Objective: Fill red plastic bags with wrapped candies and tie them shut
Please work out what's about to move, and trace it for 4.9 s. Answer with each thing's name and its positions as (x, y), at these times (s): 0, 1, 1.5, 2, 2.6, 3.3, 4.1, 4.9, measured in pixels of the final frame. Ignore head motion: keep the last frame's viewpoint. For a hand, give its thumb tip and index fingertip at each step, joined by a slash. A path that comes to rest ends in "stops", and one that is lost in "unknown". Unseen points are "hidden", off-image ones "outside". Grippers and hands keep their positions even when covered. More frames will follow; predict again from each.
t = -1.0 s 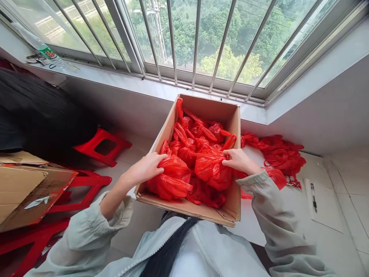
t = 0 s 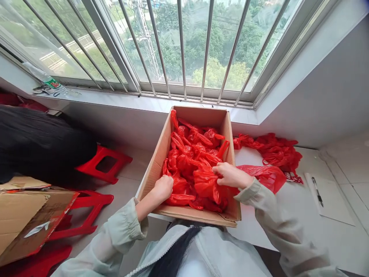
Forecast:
tied red plastic bag: (209, 185) (200, 193) (200, 193) (200, 193) (200, 193) (200, 193) (200, 193) hidden
tied red plastic bag: hidden (179, 162) (179, 159) (178, 158) (178, 164) (179, 175) (173, 168) hidden
tied red plastic bag: hidden (204, 158) (204, 158) (203, 160) (204, 162) (205, 173) (196, 160) hidden
tied red plastic bag: hidden hidden hidden hidden (182, 135) (182, 135) (182, 135) (202, 125)
left hand: (178, 188)/(176, 182) (183, 177)/(183, 169) (180, 160)/(178, 156) (177, 160)/(175, 156) (176, 162)/(174, 158) (182, 173)/(182, 169) (177, 138)/(176, 132) (200, 129)/(198, 124)
right hand: (220, 180)/(216, 179) (207, 181)/(200, 179) (213, 156)/(198, 148) (210, 157)/(199, 151) (209, 161)/(206, 163) (205, 166)/(203, 169) (203, 135)/(196, 127) (207, 124)/(205, 123)

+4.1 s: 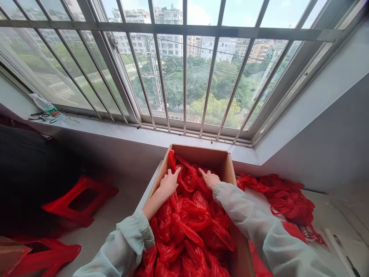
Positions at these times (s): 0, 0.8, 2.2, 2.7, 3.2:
tied red plastic bag: (183, 177) (207, 169) (229, 166) (175, 178) (182, 174)
left hand: (178, 183)/(177, 174) (203, 170)/(201, 164) unknown
right hand: (208, 178)/(199, 167) (212, 169)/(209, 167) (232, 149)/(221, 151) (173, 176)/(177, 173) (186, 174)/(189, 169)

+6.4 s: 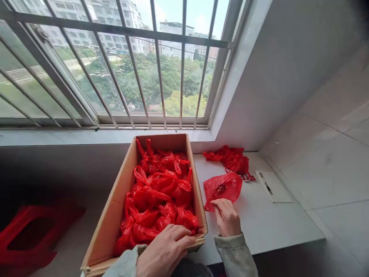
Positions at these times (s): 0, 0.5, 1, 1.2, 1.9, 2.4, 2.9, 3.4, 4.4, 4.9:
white notepad: (274, 186) (274, 186) (274, 186) (274, 186) (274, 185) (268, 195) stops
black and clear pen: (266, 184) (266, 184) (266, 184) (266, 184) (266, 184) (260, 192) (283, 184) (282, 187) (287, 184) (283, 185)
red and white floral candy packet: hidden hidden (253, 170) (253, 170) (253, 170) (250, 179) stops
right hand: (215, 205)/(209, 204) (240, 237)/(234, 231) (279, 187)/(276, 189) (273, 179)/(274, 181) (267, 186)/(273, 188) (262, 196)/(268, 198) (273, 180)/(276, 182) (270, 182)/(269, 181) (275, 178)/(276, 179) (273, 178)/(273, 175)

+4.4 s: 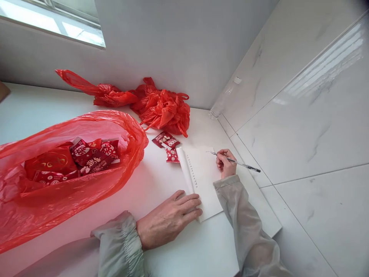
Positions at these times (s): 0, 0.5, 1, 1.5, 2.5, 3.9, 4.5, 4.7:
white notepad: (202, 183) (199, 182) (199, 180) (199, 178) (198, 170) (195, 167) stops
black and clear pen: (236, 162) (228, 163) (219, 165) (219, 164) (210, 189) (217, 168) (217, 170) (216, 175)
left hand: (191, 214)/(204, 214) (191, 216)/(199, 215) (190, 212)/(200, 213) (187, 212)/(191, 213) (183, 201)/(190, 198) (184, 203)/(190, 199) stops
right hand: (218, 153)/(220, 154) (215, 153)/(217, 149) (213, 156)/(212, 148) (214, 153)/(212, 149) (209, 176)/(204, 167) (196, 166)/(200, 172) (195, 166)/(199, 173) (196, 167)/(197, 175)

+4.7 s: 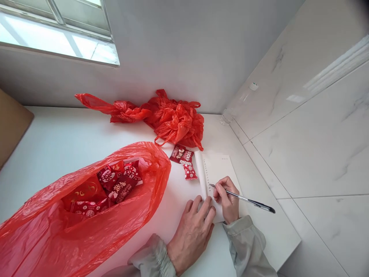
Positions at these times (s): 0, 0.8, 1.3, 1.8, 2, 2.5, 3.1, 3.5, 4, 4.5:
right hand: (217, 183)/(218, 190) (218, 182)/(222, 191) (218, 184)/(221, 192) (216, 183)/(221, 191) (214, 183)/(219, 190) (217, 186)/(222, 195) (215, 185)/(218, 190) (217, 186)/(221, 195) stops

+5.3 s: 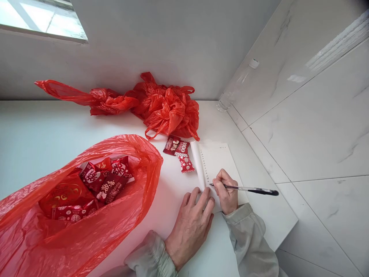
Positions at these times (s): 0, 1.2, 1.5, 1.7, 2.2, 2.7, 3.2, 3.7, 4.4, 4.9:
black and clear pen: (244, 189) (244, 188) (244, 189) (244, 189) (244, 189) (244, 189) (244, 189) (242, 188) (243, 188) (249, 182)
right hand: (214, 178)/(220, 188) (215, 178)/(219, 187) (215, 178)/(219, 188) (215, 178)/(220, 188) (215, 179)/(220, 188) (214, 179)/(219, 187) (214, 179)/(220, 188) (214, 179)/(219, 188) (215, 179)/(220, 187) (220, 176)/(226, 184)

